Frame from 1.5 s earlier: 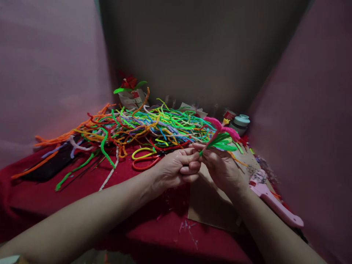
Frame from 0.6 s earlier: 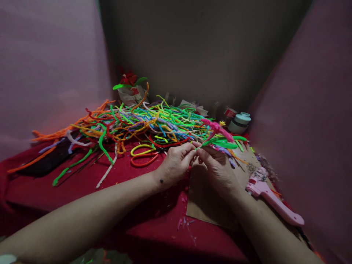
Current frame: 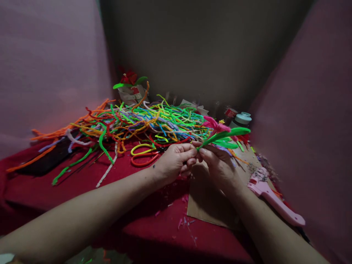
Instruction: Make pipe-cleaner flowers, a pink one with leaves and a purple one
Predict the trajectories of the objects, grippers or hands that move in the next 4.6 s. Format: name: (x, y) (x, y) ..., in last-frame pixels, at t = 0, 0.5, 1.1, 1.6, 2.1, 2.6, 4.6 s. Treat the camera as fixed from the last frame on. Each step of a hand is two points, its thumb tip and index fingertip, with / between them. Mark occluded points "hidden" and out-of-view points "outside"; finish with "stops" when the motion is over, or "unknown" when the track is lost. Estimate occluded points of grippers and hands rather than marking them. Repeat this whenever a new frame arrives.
pink pipe-cleaner flower with green leaves: (217, 136) (215, 135) (226, 133) (232, 132) (232, 131) (233, 132) (231, 135)
left hand: (201, 150)/(197, 158) (198, 150)/(199, 159) (200, 158)/(199, 162) (191, 158)/(192, 159) (165, 162)/(174, 160) (181, 172)/(187, 170) (175, 240)/(180, 222)
right hand: (199, 151)/(192, 145) (201, 149)/(196, 146) (216, 141)/(210, 140) (219, 140)/(214, 138) (219, 141)/(214, 138) (219, 140)/(214, 138) (217, 144)/(213, 142)

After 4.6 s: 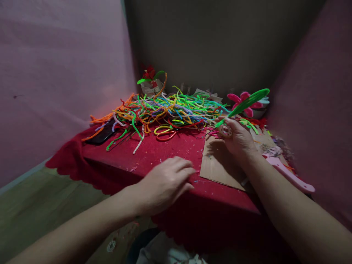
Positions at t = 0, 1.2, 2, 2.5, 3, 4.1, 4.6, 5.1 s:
pink pipe-cleaner flower with green leaves: (238, 110) (231, 112) (230, 112) (228, 108) (229, 108) (232, 110) stops
left hand: (188, 183)/(192, 175) (152, 157)/(151, 155) (211, 125)/(213, 128) (216, 123)/(212, 126) (216, 124)/(212, 130) (220, 122)/(219, 124) (210, 128)/(213, 129) (217, 121)/(210, 126)
right hand: (225, 120)/(221, 118) (220, 121)/(214, 121) (215, 123)/(211, 128) (215, 123)/(212, 123) (215, 123)/(213, 121) (217, 122)/(215, 118) (217, 121)/(213, 119) (217, 121)/(212, 122)

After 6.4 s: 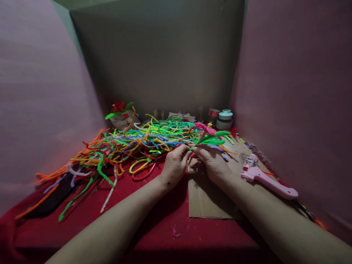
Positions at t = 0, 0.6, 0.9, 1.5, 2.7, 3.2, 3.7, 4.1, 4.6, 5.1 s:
pink pipe-cleaner flower with green leaves: (205, 136) (203, 135) (202, 132) (200, 131) (204, 132) (204, 131) (204, 134) stops
right hand: (194, 148)/(192, 151) (192, 148)/(190, 152) (193, 148)/(192, 151) (193, 148)/(191, 147) (194, 146)/(187, 144) (195, 147)/(189, 145) (194, 146)/(191, 150) (193, 148)/(189, 148) stops

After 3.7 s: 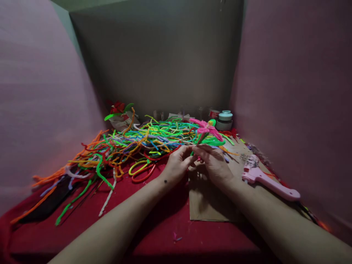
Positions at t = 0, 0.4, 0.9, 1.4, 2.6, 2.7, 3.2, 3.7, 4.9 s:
left hand: (198, 156)/(198, 152) (194, 157)/(196, 155) (195, 149)/(192, 158) (194, 151)/(194, 153) (193, 152)/(193, 157) (193, 150)/(192, 156) (194, 155)/(194, 153) (198, 154)/(198, 155) (195, 154)/(197, 159)

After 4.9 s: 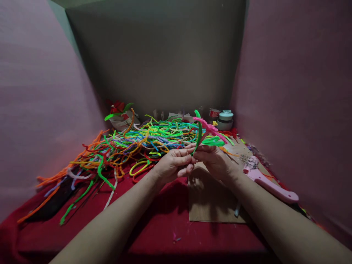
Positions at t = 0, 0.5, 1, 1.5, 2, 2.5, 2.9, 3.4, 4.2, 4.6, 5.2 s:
pink pipe-cleaner flower with green leaves: (205, 135) (205, 134) (196, 136) (199, 142) (201, 144) (202, 145) (198, 141) (200, 143) (197, 139) stops
left hand: (195, 157)/(197, 162) (196, 154)/(196, 159) (188, 157)/(189, 165) (189, 165)/(191, 170) (189, 164)/(196, 167) (187, 164)/(191, 168) (190, 158)/(191, 170) (189, 166)/(190, 174) (190, 162)/(190, 170) (190, 160)/(189, 168) (190, 159)/(189, 168)
right hand: (193, 155)/(192, 154) (192, 149)/(189, 154) (185, 155)/(181, 153) (188, 162)/(184, 159) (187, 159)/(184, 157) (186, 159)/(181, 161) (188, 159)/(184, 161) (190, 163)/(184, 157) (190, 153)/(182, 158) (188, 158)/(184, 160) (189, 155)/(187, 166)

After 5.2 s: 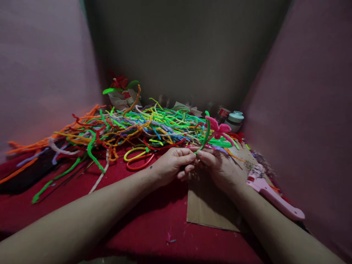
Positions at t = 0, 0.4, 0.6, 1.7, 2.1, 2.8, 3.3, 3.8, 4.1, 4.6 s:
left hand: (199, 155)/(195, 165) (197, 162)/(199, 165) (194, 161)/(199, 158) (199, 156)/(195, 165) (197, 155)/(200, 159) (195, 164)/(192, 170) (198, 154)/(195, 162) (196, 157)/(196, 166) (198, 157)/(197, 167) (197, 144)/(192, 138)
right hand: (198, 151)/(194, 162) (195, 154)/(192, 159) (194, 157)/(189, 155) (198, 152)/(187, 148) (197, 155)/(189, 147) (196, 155)/(194, 159) (195, 157)/(192, 157) (197, 156)/(190, 149) (196, 155)/(189, 150) (194, 154)/(191, 153)

